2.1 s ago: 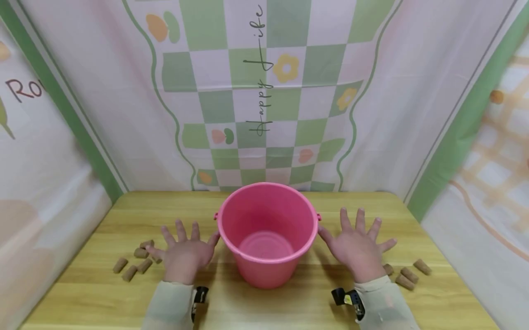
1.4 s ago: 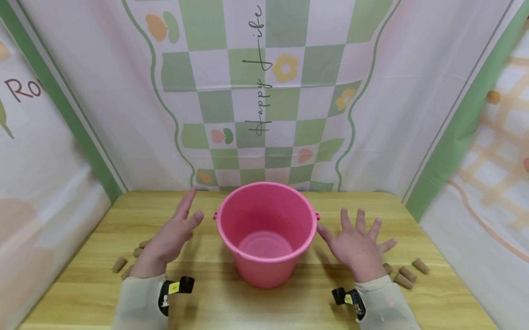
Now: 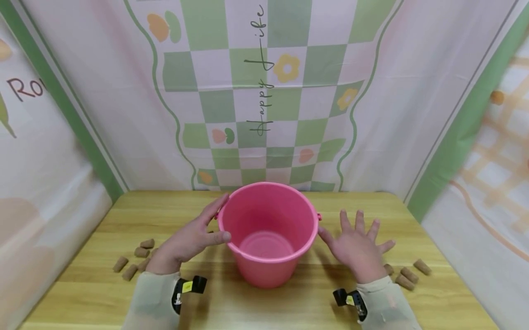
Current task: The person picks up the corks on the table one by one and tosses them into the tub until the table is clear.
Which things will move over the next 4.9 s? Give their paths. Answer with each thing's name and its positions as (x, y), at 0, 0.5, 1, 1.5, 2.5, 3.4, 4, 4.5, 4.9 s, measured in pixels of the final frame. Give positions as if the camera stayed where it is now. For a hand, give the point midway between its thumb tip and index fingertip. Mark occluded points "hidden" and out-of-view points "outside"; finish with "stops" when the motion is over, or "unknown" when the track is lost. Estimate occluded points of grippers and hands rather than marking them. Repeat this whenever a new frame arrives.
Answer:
right hand: (341, 220) (342, 220) (345, 219) (349, 217) (384, 208) (415, 219) (418, 227) (426, 227) (434, 232)

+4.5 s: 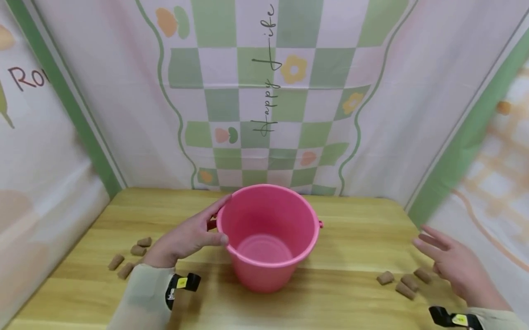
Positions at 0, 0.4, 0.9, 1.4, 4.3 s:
right hand: (428, 233) (436, 239) (444, 258) (442, 263) (433, 267)

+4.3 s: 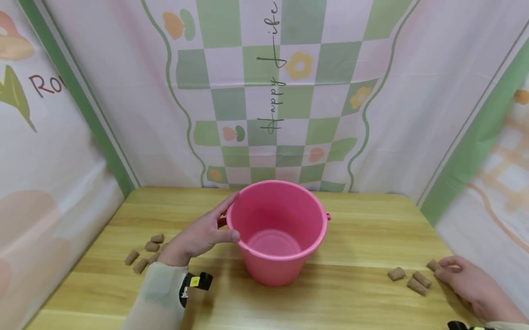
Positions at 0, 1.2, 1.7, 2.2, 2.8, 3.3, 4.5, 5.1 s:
brown cork: (435, 267) (437, 263) (439, 261) (435, 252) (421, 235) (403, 223) (361, 212) (333, 211)
right hand: (447, 265) (454, 261) (456, 261) (446, 251) (433, 233) (416, 224) (374, 210) (345, 210)

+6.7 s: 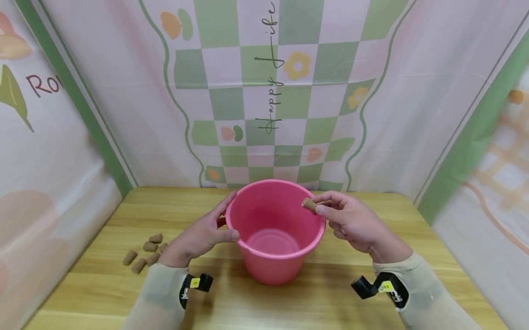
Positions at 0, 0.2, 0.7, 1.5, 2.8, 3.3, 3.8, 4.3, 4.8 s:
brown cork: (310, 205) (309, 206) (308, 207) (303, 221) (284, 250) stops
right hand: (323, 205) (323, 205) (321, 207) (321, 206) (323, 207) (332, 203) (354, 203) (376, 209) (397, 214)

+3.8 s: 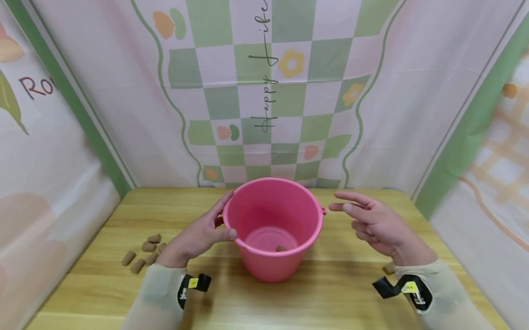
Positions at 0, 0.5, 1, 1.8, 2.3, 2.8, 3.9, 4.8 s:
brown cork: (389, 268) (389, 268) (389, 268) (389, 268) (389, 268) (389, 268) (384, 263) (382, 256)
right hand: (350, 200) (372, 206) (393, 210) (405, 228) (399, 244) (397, 249) (391, 258) (393, 255)

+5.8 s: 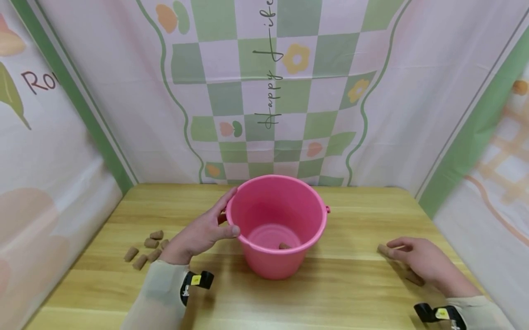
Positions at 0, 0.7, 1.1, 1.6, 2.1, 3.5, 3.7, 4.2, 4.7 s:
brown cork: (385, 250) (385, 242) (384, 240) (383, 234) (375, 227) (358, 205) (355, 201) (347, 194) (336, 192)
right hand: (395, 246) (398, 240) (398, 238) (399, 233) (391, 226) (373, 204) (371, 200) (362, 193) (351, 193)

